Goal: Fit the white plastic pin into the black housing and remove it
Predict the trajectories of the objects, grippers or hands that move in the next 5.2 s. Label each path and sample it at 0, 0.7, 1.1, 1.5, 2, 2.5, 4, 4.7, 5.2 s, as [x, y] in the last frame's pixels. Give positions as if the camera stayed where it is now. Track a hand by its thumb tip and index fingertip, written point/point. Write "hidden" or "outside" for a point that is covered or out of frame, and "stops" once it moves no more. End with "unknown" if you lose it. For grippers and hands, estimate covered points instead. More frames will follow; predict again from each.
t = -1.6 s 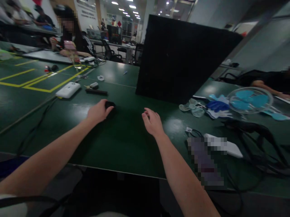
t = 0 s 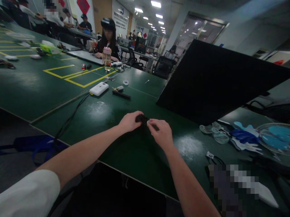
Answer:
black plastic housing: [142, 119] [145, 123] [144, 124] [144, 124] [143, 123] [140, 120] [140, 108] [149, 115] [146, 123]
white plastic pin: [157, 133] [157, 133] [155, 127] [153, 126] [151, 125] [147, 122] hidden [160, 136] [163, 134]
small round washer: [148, 122] [145, 122] [144, 123] [146, 126] [145, 125] hidden hidden [156, 129] [155, 123]
left hand: [141, 122]/[144, 114] [144, 125]/[145, 117] [143, 126]/[145, 118] [145, 129]/[146, 121] [146, 127]/[146, 119] [142, 123]/[142, 116] [141, 110]/[139, 104] [150, 118]/[150, 111] [144, 126]/[147, 118]
right hand: [149, 125]/[147, 125] [158, 129]/[158, 122] [156, 128]/[155, 127] [154, 126]/[153, 127] [195, 125]/[175, 121] [200, 129]/[180, 123] [202, 128]/[181, 121] [162, 128]/[162, 125] [156, 126]/[155, 125]

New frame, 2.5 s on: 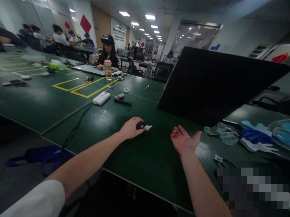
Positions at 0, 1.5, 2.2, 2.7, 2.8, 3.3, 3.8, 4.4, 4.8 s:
black plastic housing: [141, 126] [141, 114] [149, 121] [147, 129] [146, 130] [149, 129] [148, 130] [147, 128] [149, 131]
white plastic pin: [148, 128] hidden [162, 141] [164, 138] [165, 138] [167, 135] [163, 132] [160, 130] [167, 132]
small round washer: hidden hidden [157, 134] [156, 128] [151, 129] [151, 129] [149, 130] [146, 128] [148, 130]
left hand: [143, 129]/[143, 122] [142, 116]/[139, 110] [150, 123]/[150, 116] [146, 132]/[148, 123] [148, 134]/[150, 126] [149, 133]/[149, 124] [149, 134]/[150, 126] [146, 132]/[147, 123] [147, 134]/[149, 125]
right hand: [202, 132]/[182, 126] [204, 131]/[182, 124] [163, 132]/[163, 129] [156, 131]/[156, 130] [154, 132]/[153, 131] [169, 131]/[169, 132] [153, 137]/[152, 132] [161, 134]/[156, 130] [165, 131]/[165, 131]

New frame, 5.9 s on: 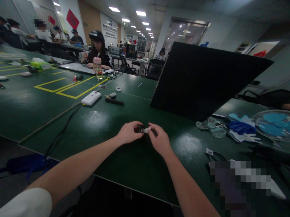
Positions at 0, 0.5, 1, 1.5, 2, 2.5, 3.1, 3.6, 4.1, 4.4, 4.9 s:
black plastic housing: [140, 129] [140, 129] [108, 116] [104, 108] [145, 122] [142, 113] [139, 127] [138, 130] [138, 130] [137, 125] [137, 129]
white plastic pin: [147, 130] [146, 130] [111, 118] [145, 135] [145, 135] [145, 135] [145, 135] [145, 135] [145, 135] [145, 135] [153, 127]
small round washer: [142, 130] [141, 130] [122, 123] [105, 116] [105, 116] [105, 116] [152, 128] [143, 131] [141, 131] [138, 124] [138, 129]
left hand: [143, 133]/[143, 125] [142, 133]/[142, 124] [108, 120]/[113, 112] [105, 109]/[102, 103] [147, 126]/[145, 118] [143, 116]/[142, 109] [138, 130]/[139, 121] [141, 135]/[142, 126] [140, 135]/[142, 126] [137, 128]/[138, 119] [137, 132]/[139, 124]
right hand: [150, 129]/[148, 127] [183, 124]/[170, 124] [186, 123]/[170, 122] [185, 123]/[168, 121] [197, 126]/[178, 122] [170, 124]/[165, 125] [152, 129]/[151, 126] [145, 132]/[141, 131] [144, 133]/[143, 134] [149, 128]/[147, 127] [151, 128]/[150, 126]

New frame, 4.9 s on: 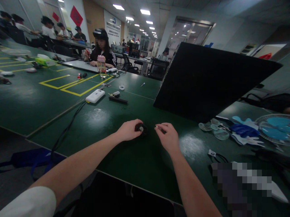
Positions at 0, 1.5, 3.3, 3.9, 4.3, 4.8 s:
black plastic housing: [141, 128] [116, 112] [149, 116] [144, 126] [144, 130] [145, 130]
white plastic pin: [157, 127] [120, 113] hidden hidden hidden [161, 130]
small round washer: [141, 128] hidden [149, 137] [148, 133] [147, 131] [145, 130]
left hand: [141, 132]/[143, 123] [116, 116]/[118, 108] [150, 115]/[148, 112] [142, 129]/[143, 120] [145, 136]/[147, 127] [145, 132]/[145, 123]
right hand: [156, 128]/[154, 126] [191, 125]/[174, 123] [165, 122]/[163, 121] [152, 137]/[151, 134] [149, 131]/[148, 131] [161, 129]/[163, 125]

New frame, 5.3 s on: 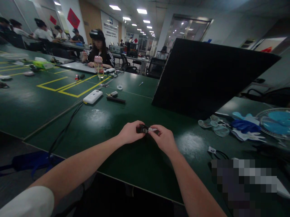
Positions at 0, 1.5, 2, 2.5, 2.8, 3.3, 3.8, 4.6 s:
black plastic housing: [142, 129] [104, 111] [101, 105] [142, 116] [165, 131] [133, 115] [144, 126] [142, 129]
white plastic pin: [151, 130] [106, 114] [152, 138] stops
small round washer: [145, 130] hidden [104, 111] [104, 111] [104, 111] [104, 111] [154, 127] [145, 130]
left hand: [144, 134]/[144, 125] [103, 115]/[109, 108] [102, 105]/[97, 100] [142, 119]/[140, 112] [168, 136]/[165, 127] [135, 117]/[132, 110] [142, 129]/[143, 120] [143, 133]/[146, 124]
right hand: [150, 131]/[150, 128] [189, 124]/[172, 117] [189, 122]/[171, 117] [206, 124]/[185, 118] [212, 128]/[190, 121] [155, 132]/[154, 126] [156, 127]/[155, 127] [148, 133]/[146, 134]

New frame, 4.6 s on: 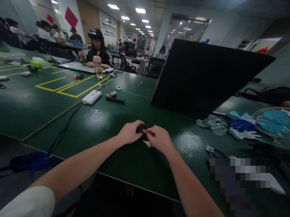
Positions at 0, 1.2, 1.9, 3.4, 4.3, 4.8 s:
black plastic housing: [141, 129] [142, 128] [140, 127] [107, 105] [156, 121] [137, 120]
white plastic pin: [148, 143] [155, 126] [148, 128] [147, 139] stops
small round washer: [144, 130] [142, 129] [142, 129] hidden [152, 132] [153, 132]
left hand: [143, 133]/[145, 124] [142, 131]/[141, 123] [143, 132]/[141, 124] [107, 105]/[102, 101] [155, 123]/[153, 114] [137, 124]/[135, 115]
right hand: [147, 133]/[145, 134] [155, 125]/[154, 123] [184, 122]/[169, 120] [188, 122]/[171, 119] [167, 125]/[167, 122] [151, 134]/[150, 129]

